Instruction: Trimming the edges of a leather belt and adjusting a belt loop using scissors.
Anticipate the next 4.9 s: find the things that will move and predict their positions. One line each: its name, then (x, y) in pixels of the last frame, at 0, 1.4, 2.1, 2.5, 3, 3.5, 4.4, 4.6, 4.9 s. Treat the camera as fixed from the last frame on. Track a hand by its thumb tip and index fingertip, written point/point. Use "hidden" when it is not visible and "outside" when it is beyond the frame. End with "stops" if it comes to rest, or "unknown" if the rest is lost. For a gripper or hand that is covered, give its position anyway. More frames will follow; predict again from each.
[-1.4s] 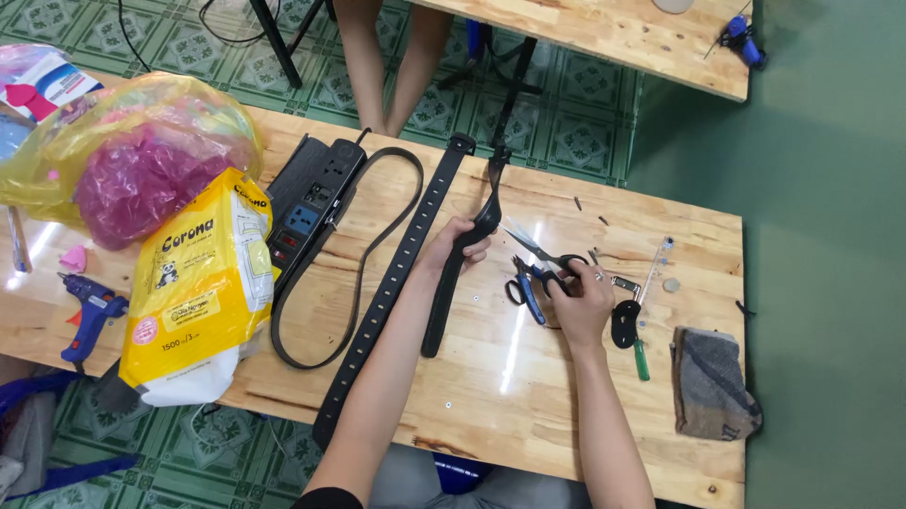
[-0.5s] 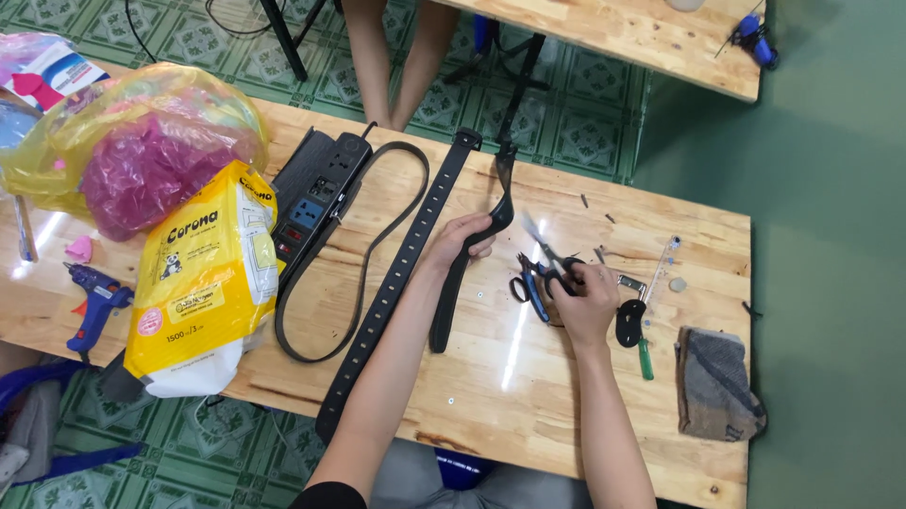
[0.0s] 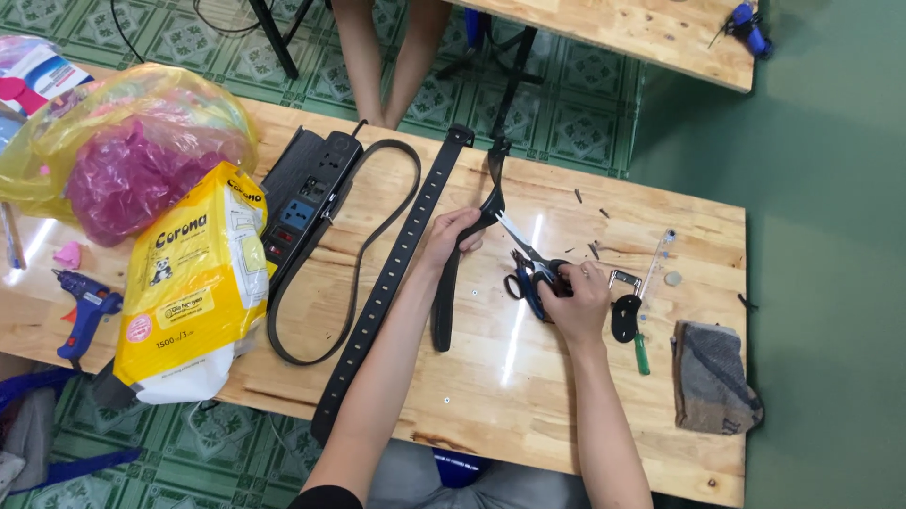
left hand: (478, 214)/(484, 211) (492, 227)/(488, 217) (491, 229)/(490, 220) (483, 220)/(483, 208) stops

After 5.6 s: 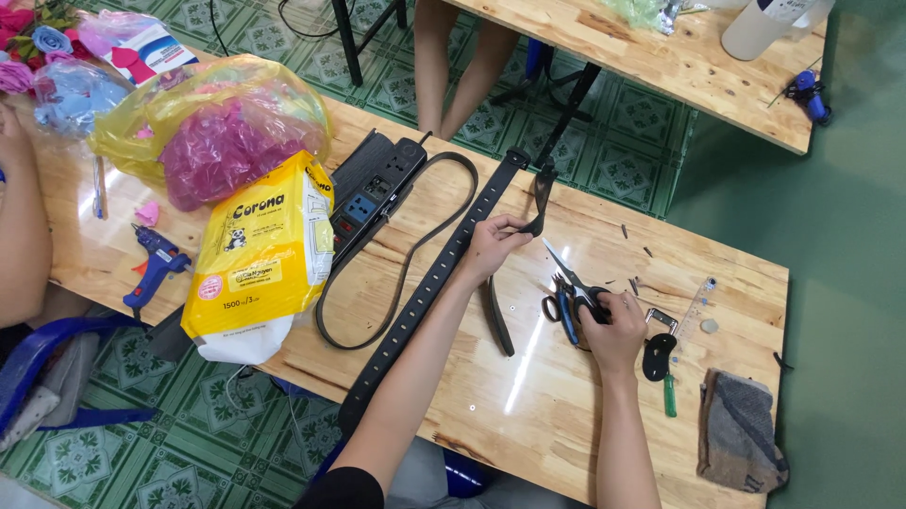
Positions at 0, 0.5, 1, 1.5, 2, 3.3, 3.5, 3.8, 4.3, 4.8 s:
large black-handled scissors: (573, 281) (573, 281) (574, 281) (587, 279) (623, 287) (590, 280) (587, 278) (584, 281) (591, 284) (601, 278)
left hand: (530, 238)/(528, 225) (531, 238)/(529, 225) (530, 238)/(529, 224) (530, 239)/(529, 225) (531, 236)/(530, 224) (541, 238)/(547, 238) (542, 236)/(544, 236) stops
right hand: (589, 306)/(598, 299) (588, 306)/(597, 298) (587, 305)/(598, 298) (593, 305)/(602, 298) (602, 290)/(605, 297) (597, 299)/(611, 295) (595, 299)/(609, 294) (593, 301)/(607, 295) (603, 300)/(613, 296) (609, 301)/(620, 298)

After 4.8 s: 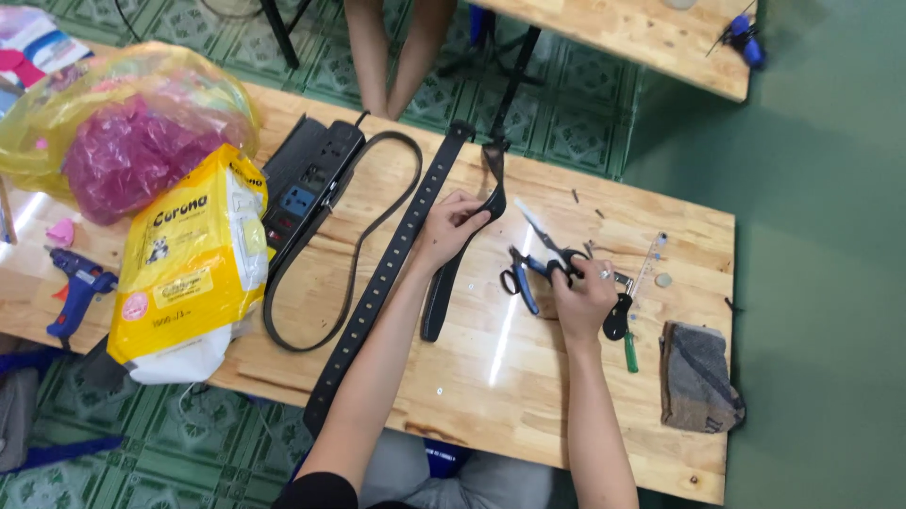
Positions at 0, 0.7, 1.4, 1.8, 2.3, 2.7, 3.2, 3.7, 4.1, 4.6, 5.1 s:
large black-handled scissors: (552, 246) (538, 251) (538, 250) (534, 250) (546, 251) (537, 247) (543, 246) (541, 247) (540, 248) (538, 248) (531, 251)
left hand: (488, 215)/(490, 205) (489, 213)/(490, 204) (488, 214)/(488, 207) (490, 212)/(488, 206) (487, 212)/(485, 205) (488, 209)/(493, 205) (492, 213)/(490, 218) (489, 216)/(491, 221) (492, 218)/(492, 224) (487, 213)/(492, 220) (482, 211)/(492, 216)
right hand: (562, 269)/(572, 265) (552, 270)/(563, 262) (549, 270)/(562, 262) (547, 270)/(558, 260) (552, 270)/(566, 262) (550, 266)/(561, 257) (554, 266)/(568, 257) (553, 268)/(564, 258) (553, 269)/(564, 259) (552, 268)/(562, 258) (544, 272)/(555, 261)

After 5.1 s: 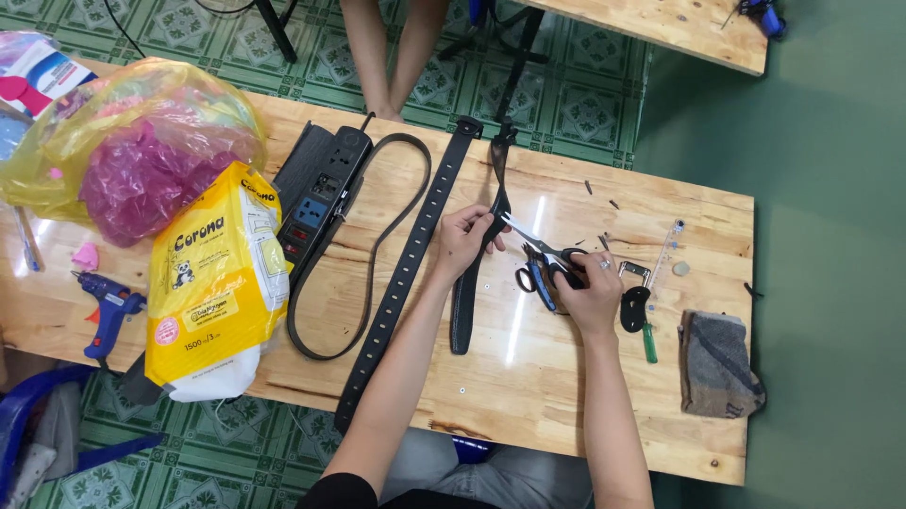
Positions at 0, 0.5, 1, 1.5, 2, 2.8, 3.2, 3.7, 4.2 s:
plain black leather belt: (498, 215) (499, 215) (499, 215) (497, 221) (490, 284) (464, 347) (455, 357) (469, 330) (490, 300)
large black-handled scissors: (546, 250) (543, 253) (571, 248) (569, 246) (567, 253) (567, 265) (569, 275) (567, 276) (589, 258)
left hand: (496, 214)/(505, 220) (494, 218)/(504, 225) (492, 219)/(501, 224) (501, 222)/(499, 228) (487, 299)/(484, 301) (461, 367)/(465, 372) (454, 374)/(457, 376) (477, 340)/(478, 354) (491, 317)/(492, 322)
right hand: (560, 270)/(571, 260) (556, 271)/(568, 261) (574, 269)/(584, 261) (578, 271)/(589, 261) (573, 274)/(586, 265) (574, 292)/(591, 286) (575, 299)/(590, 290) (573, 301)/(588, 293) (587, 278)/(597, 274)

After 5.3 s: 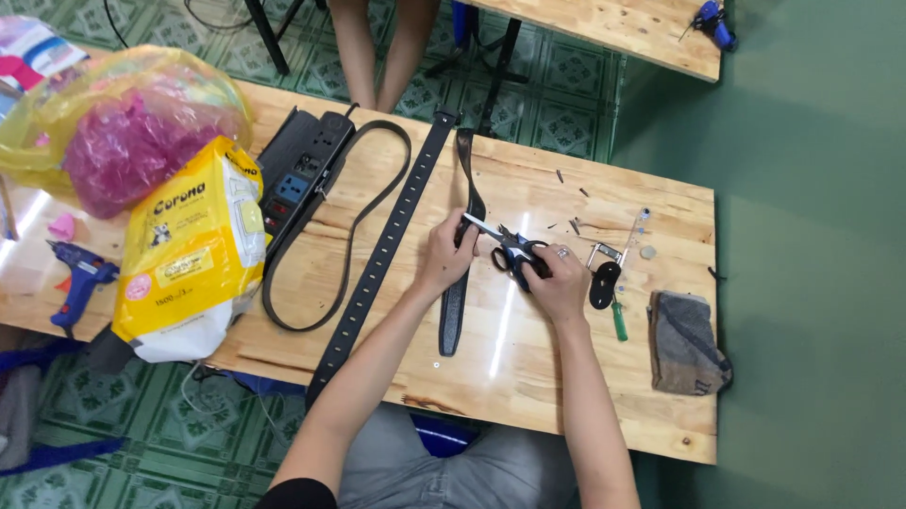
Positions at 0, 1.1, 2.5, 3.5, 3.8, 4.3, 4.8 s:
large black-handled scissors: (510, 242) (523, 242) (540, 236) (528, 241) (534, 241) (533, 237) (523, 237)
right hand: (527, 262)/(534, 251) (539, 260)/(547, 253) (539, 261)/(562, 239) (537, 258)/(548, 250) stops

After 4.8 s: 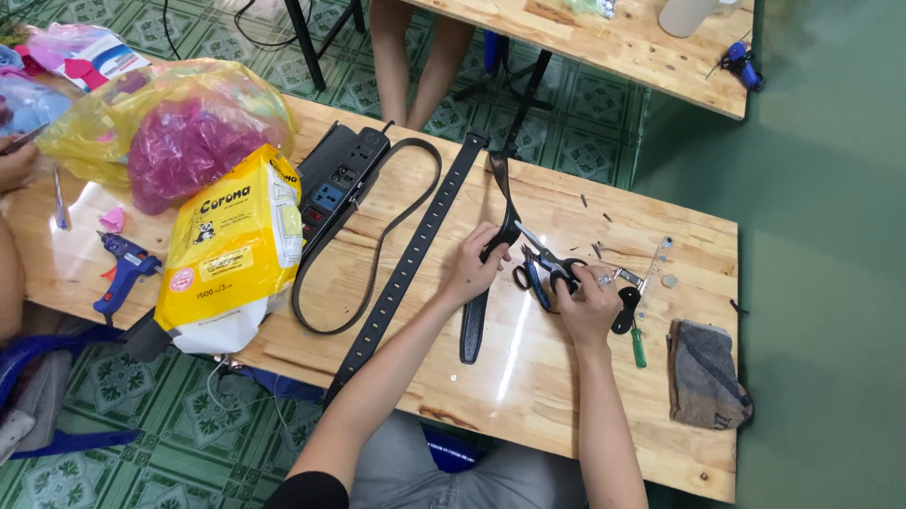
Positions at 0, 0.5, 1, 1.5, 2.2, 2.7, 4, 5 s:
large black-handled scissors: (548, 257) (549, 258) (551, 260) (564, 262) (544, 260) (539, 259) (551, 260) (570, 249)
left hand: (507, 242)/(514, 232) (509, 241)/(514, 230) (500, 233)/(490, 230) (502, 237)/(500, 231) (502, 234)/(501, 224) (500, 235)/(504, 224) (500, 233)/(503, 222) (489, 221)/(497, 221)

